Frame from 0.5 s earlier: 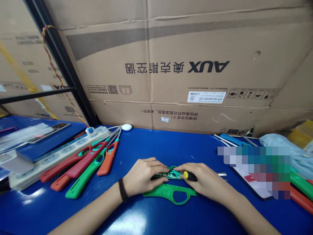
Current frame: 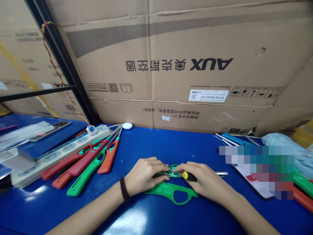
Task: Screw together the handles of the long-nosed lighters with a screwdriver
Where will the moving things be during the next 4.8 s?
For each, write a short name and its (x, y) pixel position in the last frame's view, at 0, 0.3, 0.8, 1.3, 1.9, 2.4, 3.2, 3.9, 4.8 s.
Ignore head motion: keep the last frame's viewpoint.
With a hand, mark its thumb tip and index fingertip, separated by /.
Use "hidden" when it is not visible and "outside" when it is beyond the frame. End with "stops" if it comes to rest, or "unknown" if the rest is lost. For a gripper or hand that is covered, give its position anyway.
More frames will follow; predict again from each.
green handle shell half: (171, 193) (171, 193) (171, 193) (171, 193) (171, 193) (171, 193) (168, 197) (165, 166) (165, 170)
black and yellow screwdriver: (190, 177) (191, 179) (192, 180) (194, 180) (192, 187) (194, 184) (197, 187) (201, 168) (200, 172)
left hand: (169, 179)/(171, 172) (169, 178)/(174, 171) (169, 178)/(176, 171) (168, 178)/(175, 173) (168, 177)/(173, 165) (168, 178)/(175, 171) (171, 206)/(172, 177) (163, 176)/(165, 163) (157, 179)/(161, 167)
right hand: (186, 177)/(173, 172) (190, 179)/(174, 175) (193, 179)/(179, 181) (191, 180)/(178, 178) (191, 187)/(176, 181) (193, 185)/(180, 182) (189, 187)/(179, 184) (184, 169)/(182, 164) (191, 174)/(187, 173)

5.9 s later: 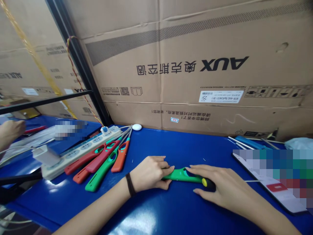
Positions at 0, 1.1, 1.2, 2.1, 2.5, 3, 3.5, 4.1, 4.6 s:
green long-nosed lighter: (183, 175) (189, 171) (188, 173) (172, 151) (192, 171) (192, 169) (188, 174) (187, 171) (218, 142)
black and yellow screwdriver: (209, 185) (218, 177) (215, 182) (200, 186) (219, 220) stops
left hand: (172, 180)/(175, 169) (173, 173)/(175, 167) (175, 176)/(178, 167) (174, 154)/(170, 162) (192, 166)/(187, 181) (188, 166)/(186, 180) (187, 171)/(185, 187) (186, 168)/(182, 185) (160, 138)/(166, 150)
right hand: (198, 186)/(187, 170) (208, 173)/(205, 175) (205, 175)/(203, 180) (188, 189)/(192, 181) (216, 142)/(208, 144) (206, 153)/(194, 152) (201, 158)/(189, 155) (198, 158)/(188, 154) (238, 136)/(231, 133)

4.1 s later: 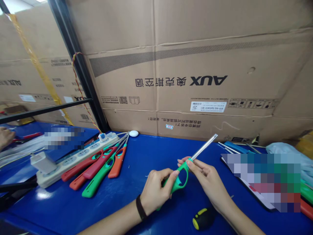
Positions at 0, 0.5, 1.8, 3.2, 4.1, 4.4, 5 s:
green long-nosed lighter: (180, 175) (206, 147) (176, 175) (176, 174) (178, 174) (181, 174) (187, 186)
black and yellow screwdriver: (205, 218) (205, 218) (205, 218) (205, 218) (205, 218) (202, 219) (173, 138)
left hand: (178, 171)/(175, 188) (155, 144)/(161, 155) (150, 173)/(150, 173) (156, 162)/(156, 166) (160, 168)/(160, 164) (161, 176)/(160, 166) (165, 188)/(165, 174)
right hand: (188, 161)/(180, 159) (222, 141)/(217, 139) (208, 162)/(212, 167) (185, 180)/(183, 180) (190, 196)/(188, 186) outside/(197, 214) (171, 139)/(173, 132)

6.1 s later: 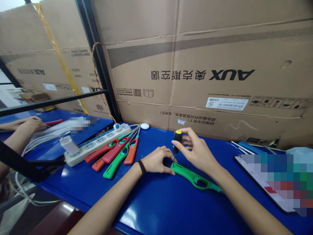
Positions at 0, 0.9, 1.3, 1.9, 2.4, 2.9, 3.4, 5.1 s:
green long-nosed lighter: (196, 180) (195, 180) (195, 180) (195, 180) (195, 179) (196, 181) (196, 182) (205, 195)
black and yellow screwdriver: (177, 142) (179, 142) (180, 141) (179, 142) (179, 144) (181, 145) (180, 144) (185, 163)
left hand: (176, 177)/(176, 164) (176, 177)/(176, 164) (176, 177)/(176, 165) (176, 177)/(176, 164) (176, 177)/(177, 164) (178, 178)/(178, 165) (181, 166)/(180, 161) (183, 173)/(183, 173)
right hand: (174, 142)/(177, 135) (176, 142)/(178, 135) (177, 141)/(179, 134) (176, 142)/(180, 136) (177, 138)/(176, 136) (181, 134)/(174, 133) (177, 136)/(174, 135) (179, 138)/(175, 159)

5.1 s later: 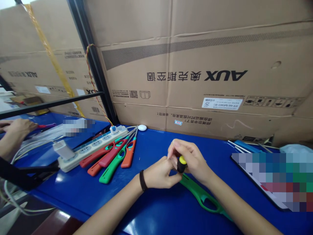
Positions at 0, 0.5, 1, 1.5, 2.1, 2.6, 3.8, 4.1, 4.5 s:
green long-nosed lighter: (203, 196) (203, 196) (199, 194) (207, 199) (204, 198) (207, 200) (208, 200) (209, 201) (206, 199)
black and yellow screwdriver: (181, 164) (184, 154) (186, 150) (179, 160) (183, 155) (187, 158) (192, 158) stops
left hand: (180, 174)/(181, 175) (185, 167)/(178, 175) (182, 168)/(179, 169) (181, 171)/(172, 174) (184, 172)/(180, 173) (185, 175)/(185, 177) (187, 174)/(182, 180) (184, 175)/(179, 182) (187, 175)/(184, 176)
right hand: (175, 140)/(172, 161) (184, 129)/(184, 151) (177, 134)/(181, 157) (168, 143)/(173, 158) (176, 138)/(180, 153) (176, 142)/(184, 161) (180, 140)/(191, 163) (180, 141)/(189, 163) (181, 136)/(194, 166)

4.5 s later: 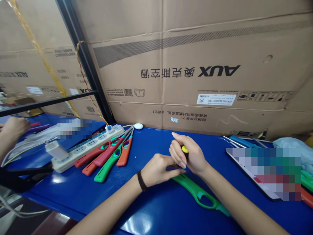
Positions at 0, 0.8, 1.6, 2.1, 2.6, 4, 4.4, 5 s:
green long-nosed lighter: (200, 193) (203, 197) (202, 195) (203, 203) (142, 163) hidden (111, 154) (111, 154)
black and yellow screwdriver: (184, 155) (188, 155) (179, 158) (178, 158) (274, 153) (158, 158) (180, 165) (207, 165)
orange long-nosed lighter: (125, 152) (125, 152) (125, 152) (125, 152) (125, 152) (112, 160) (146, 160) (163, 168)
left hand: (182, 171)/(179, 172) (180, 172)/(184, 177) (186, 193)/(187, 176) (185, 197)/(190, 177) (125, 180)/(126, 169) (108, 165)/(112, 177) (135, 166)/(151, 165) (156, 162)/(157, 180)
right hand: (173, 132)/(186, 161) (177, 132)/(191, 164) (175, 158)/(191, 151) (156, 153)/(180, 157) (294, 129)/(286, 147) (153, 164)/(154, 167) (173, 172)/(173, 175) (197, 171)/(201, 175)

